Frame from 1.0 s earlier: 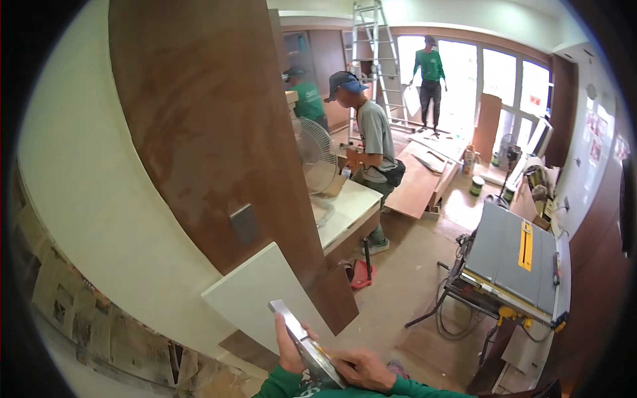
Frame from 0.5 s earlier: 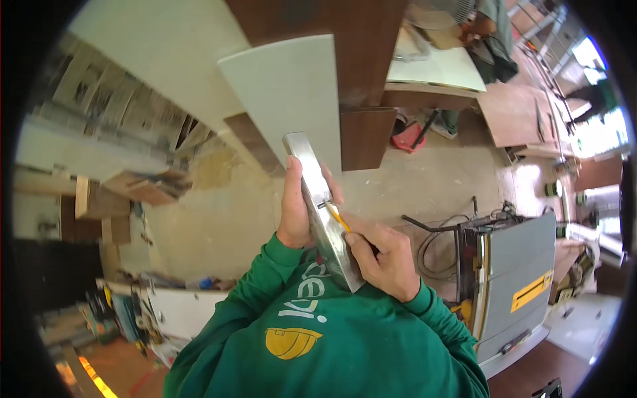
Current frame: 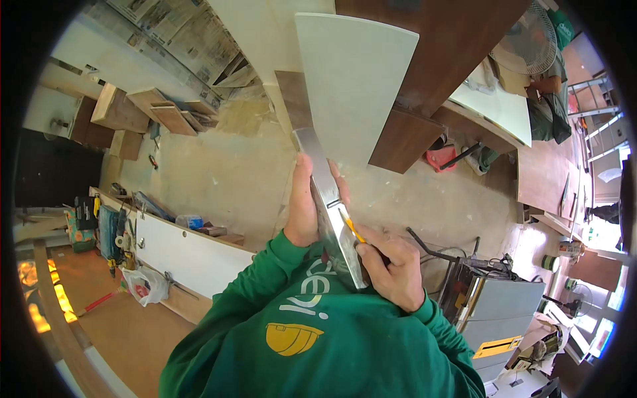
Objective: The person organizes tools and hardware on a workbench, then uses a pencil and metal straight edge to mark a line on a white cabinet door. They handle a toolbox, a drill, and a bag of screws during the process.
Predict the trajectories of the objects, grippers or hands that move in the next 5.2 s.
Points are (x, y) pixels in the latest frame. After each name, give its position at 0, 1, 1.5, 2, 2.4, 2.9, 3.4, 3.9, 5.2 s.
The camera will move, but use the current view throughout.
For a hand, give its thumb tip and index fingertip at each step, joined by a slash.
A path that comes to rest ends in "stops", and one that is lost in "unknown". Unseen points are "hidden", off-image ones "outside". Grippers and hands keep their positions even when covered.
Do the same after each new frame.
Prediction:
metal hand plane: (332, 206) (357, 211) (361, 231) (350, 235) (355, 233) (364, 229) (359, 223) (354, 220) (368, 221)
yellow pencil: (354, 230) (373, 226) (379, 257) (371, 269) (372, 254) (374, 236) (376, 258) (373, 246) (386, 248)
left hand: (298, 152)/(337, 171) (327, 152)/(365, 176) (331, 174)/(369, 196) (318, 179)/(358, 200) (324, 175)/(361, 198) (341, 170)/(373, 196) (330, 165)/(364, 193) (321, 161)/(358, 184) (340, 161)/(373, 186)
right hand: (363, 242)/(358, 218) (383, 245)/(378, 224) (387, 268)/(383, 246) (380, 274)/(373, 255) (383, 271)/(376, 250) (383, 260)/(380, 235) (387, 272)/(381, 251) (384, 260)/(377, 239) (396, 264)/(389, 243)

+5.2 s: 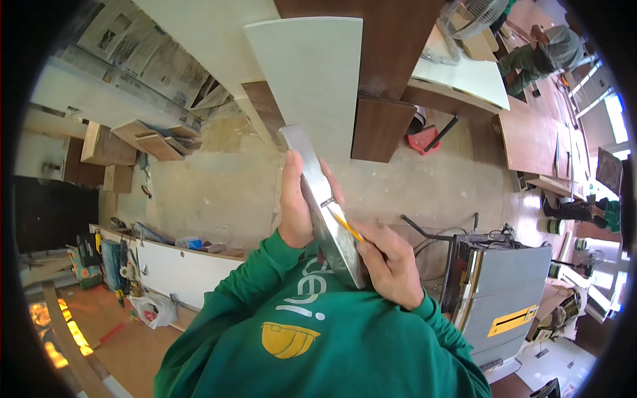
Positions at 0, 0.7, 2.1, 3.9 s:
metal hand plane: (324, 204) (334, 201) (353, 204) (339, 195)
yellow pencil: (351, 230) (355, 218) (371, 225) (384, 208)
left hand: (285, 150)/(326, 169) (296, 146)/(337, 166) (315, 147)/(354, 169) (304, 135)/(341, 161)
right hand: (366, 245)/(354, 223) (369, 232)/(360, 210) (388, 251)/(380, 228) (390, 234)/(383, 215)

